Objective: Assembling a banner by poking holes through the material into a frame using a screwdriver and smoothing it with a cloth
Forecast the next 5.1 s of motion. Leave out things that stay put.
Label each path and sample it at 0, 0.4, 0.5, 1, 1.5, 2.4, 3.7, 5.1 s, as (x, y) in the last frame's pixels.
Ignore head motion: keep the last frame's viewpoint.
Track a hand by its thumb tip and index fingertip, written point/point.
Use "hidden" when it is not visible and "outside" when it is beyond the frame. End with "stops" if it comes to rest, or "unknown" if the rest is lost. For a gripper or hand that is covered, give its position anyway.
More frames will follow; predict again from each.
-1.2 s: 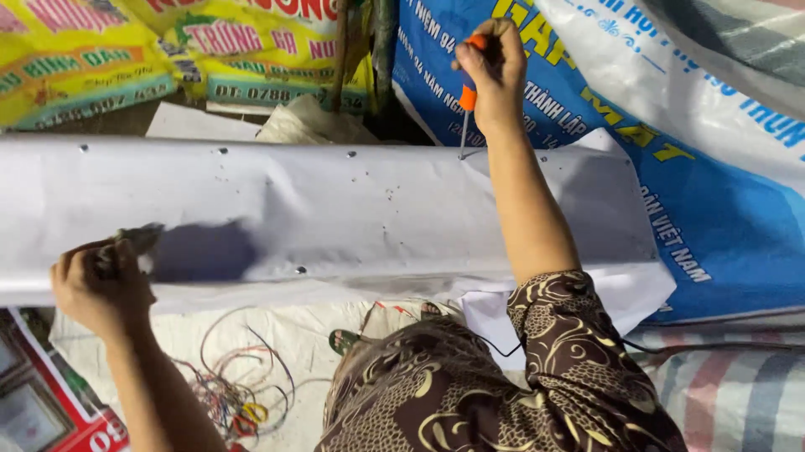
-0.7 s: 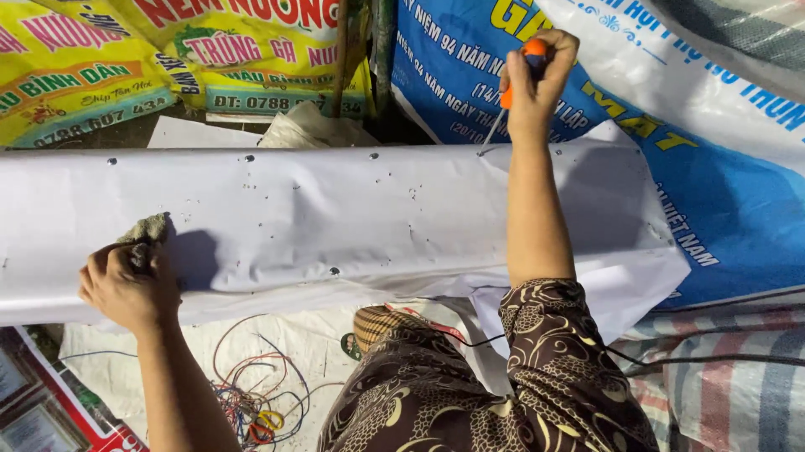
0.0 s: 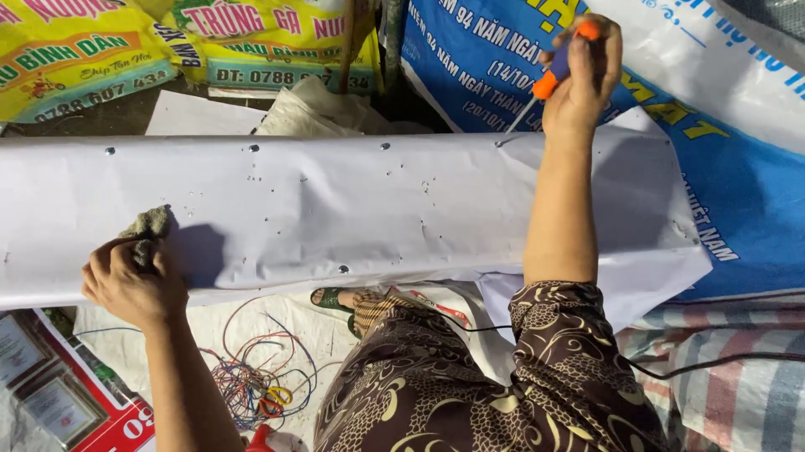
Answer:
orange and blue screwdriver: (546, 85) (552, 88) (553, 93) (463, 100) (392, 106) (386, 111) (361, 95) (316, 215)
grey-green cloth rag: (148, 231) (141, 233) (141, 235) (153, 235) (151, 234) (147, 238) (143, 243) (138, 245)
right hand: (572, 45)/(586, 31) (615, 45)/(604, 10) (619, 50)/(604, 17) (509, 36)/(507, 43) (394, 39)/(402, 57) (388, 42)/(394, 60) (344, 56)/(354, 29) (313, 132)/(338, 149)

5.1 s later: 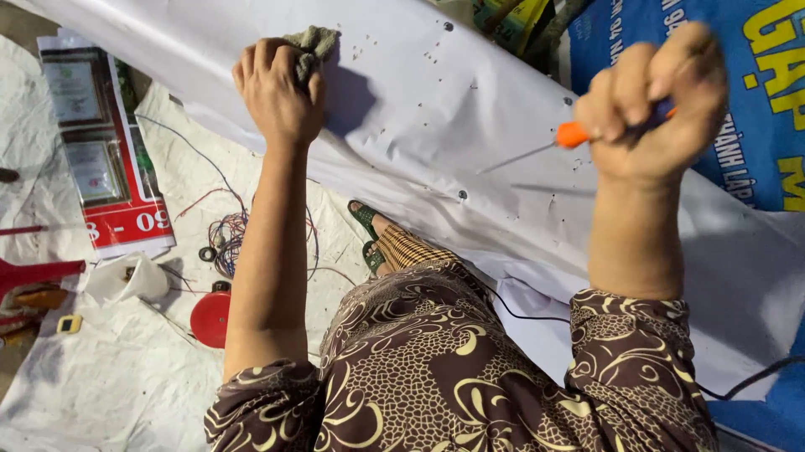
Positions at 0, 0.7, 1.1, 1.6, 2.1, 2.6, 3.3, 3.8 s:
orange and blue screwdriver: (574, 134) (525, 169) (521, 173) (509, 182) (505, 175) (494, 162) stops
right hand: (688, 49)/(675, 83) (592, 129)/(599, 148) (589, 134)/(596, 153) (544, 173)/(553, 147) (568, 187)/(551, 176) (532, 164)/(554, 108) (537, 170)/(533, 146) (581, 117)/(555, 96)

